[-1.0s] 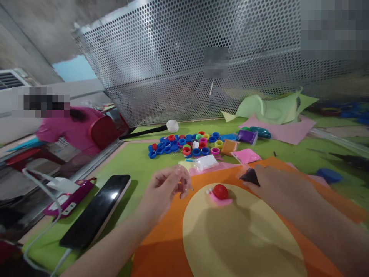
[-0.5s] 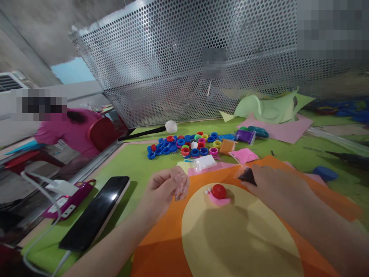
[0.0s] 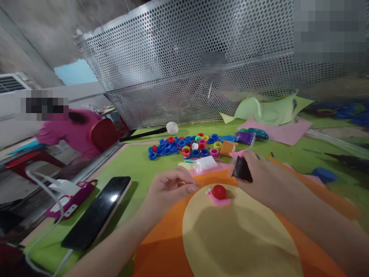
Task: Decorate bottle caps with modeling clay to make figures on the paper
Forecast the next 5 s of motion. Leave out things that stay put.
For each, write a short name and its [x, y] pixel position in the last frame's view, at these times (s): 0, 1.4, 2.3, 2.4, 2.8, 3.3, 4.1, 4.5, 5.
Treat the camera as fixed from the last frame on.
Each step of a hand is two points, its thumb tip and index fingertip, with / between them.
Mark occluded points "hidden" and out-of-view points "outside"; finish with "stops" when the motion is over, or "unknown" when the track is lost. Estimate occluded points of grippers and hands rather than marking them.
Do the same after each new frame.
black clay packet: [242, 169] [225, 199] [235, 201] [237, 203] [250, 180] [250, 170] [250, 161] [247, 163] [239, 168]
tiny black clay piece: hidden hidden hidden hidden hidden hidden hidden [201, 190] [207, 198]
left hand: [197, 186]/[195, 186] [204, 196]/[205, 201] [203, 191]/[206, 194] [203, 190]/[206, 194] [192, 171]/[186, 196] [193, 179]/[192, 193] [209, 207]/[206, 207] [207, 202]/[207, 207] [208, 198]/[209, 201]
right hand: [244, 174]/[239, 161] [215, 185]/[217, 198] [217, 178]/[217, 189] [217, 177]/[217, 186] [237, 151]/[234, 160] unknown

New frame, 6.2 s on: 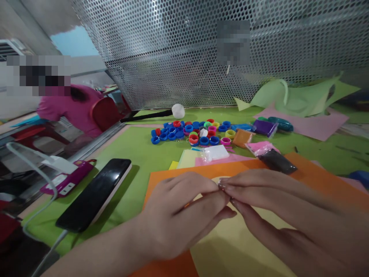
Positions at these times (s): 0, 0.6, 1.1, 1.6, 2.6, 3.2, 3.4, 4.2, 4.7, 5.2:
tiny black clay piece: [229, 199] [227, 204] [224, 198] [221, 193] hidden hidden hidden hidden hidden hidden
left hand: [231, 204]/[223, 205] [237, 210]/[234, 209] [221, 196]/[229, 204] [227, 198]/[227, 205] [217, 193]/[240, 193] [219, 201]/[212, 214] [214, 196]/[203, 215] stops
right hand: [248, 193]/[230, 201] [240, 199]/[228, 196] [245, 195]/[228, 188] [243, 192]/[231, 195] [235, 183]/[228, 196] [233, 192]/[231, 207] [233, 195]/[223, 202] [231, 193]/[225, 203] [235, 181]/[232, 205] [237, 187]/[243, 211]

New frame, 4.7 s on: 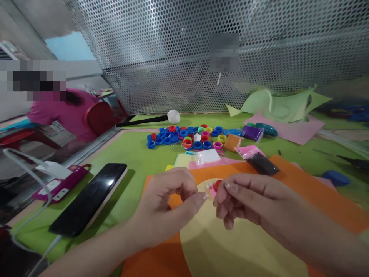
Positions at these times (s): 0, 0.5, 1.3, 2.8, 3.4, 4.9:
left hand: [203, 194]/[191, 209] [204, 193]/[192, 210] [198, 178]/[184, 219] [203, 184]/[202, 186] [204, 181]/[209, 184] [208, 172]/[201, 142]
right hand: [221, 182]/[217, 202] [222, 186]/[226, 206] [218, 187]/[242, 226] [223, 172]/[227, 179] stops

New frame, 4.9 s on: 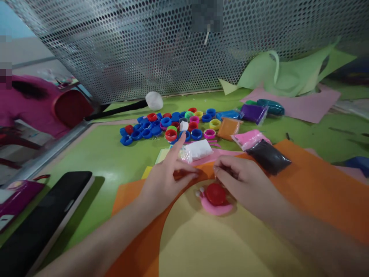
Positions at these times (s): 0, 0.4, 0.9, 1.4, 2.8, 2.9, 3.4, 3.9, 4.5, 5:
left hand: [198, 174]/[185, 134] [198, 182]/[195, 160] [195, 189]/[189, 153] [178, 191]/[195, 173] [185, 201]/[202, 176] [185, 200]/[202, 180] [201, 184]/[201, 169] [192, 191]/[202, 183] [192, 193]/[196, 184] [199, 201]/[172, 144]
right hand: [217, 169]/[221, 180] [218, 171]/[221, 182] [220, 171]/[223, 181] [220, 170]/[222, 181] [217, 169]/[221, 179] [218, 170]/[221, 179] [210, 176]/[199, 176] [200, 189]/[209, 210] [193, 191]/[204, 217] [190, 195]/[199, 211]

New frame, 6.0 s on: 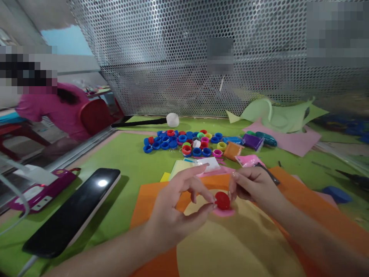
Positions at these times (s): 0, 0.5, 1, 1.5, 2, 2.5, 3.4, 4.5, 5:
left hand: [212, 204]/[209, 166] [209, 191]/[213, 170] [207, 192]/[213, 166] [208, 191]/[216, 169] [207, 191]/[220, 177] [196, 195]/[218, 171] [201, 192]/[226, 176] [200, 192]/[220, 176] [207, 200]/[202, 168]
right hand: [228, 173]/[231, 194] [222, 173]/[227, 191] [223, 172]/[228, 191] [223, 172]/[227, 191] [224, 171]/[230, 191] [224, 171]/[229, 190] [224, 171]/[229, 189] [222, 172]/[226, 190] [220, 168]/[224, 188]

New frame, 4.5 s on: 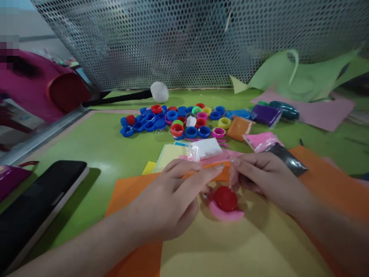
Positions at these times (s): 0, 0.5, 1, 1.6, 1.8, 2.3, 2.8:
black clay packet: [288, 159] [288, 159] [288, 159] [262, 155] [263, 150] [251, 164] [252, 115]
left hand: [193, 190]/[223, 168] [203, 201]/[196, 155] outside/[196, 167] [198, 223]/[199, 158] [203, 206]/[203, 159] [234, 192]/[231, 170] [183, 147]/[186, 142]
right hand: [226, 160]/[231, 185] [222, 156]/[227, 181] [237, 148]/[235, 151] [258, 156]/[263, 142] [257, 155]/[261, 137] [254, 168]/[235, 144] [273, 151]/[270, 108]

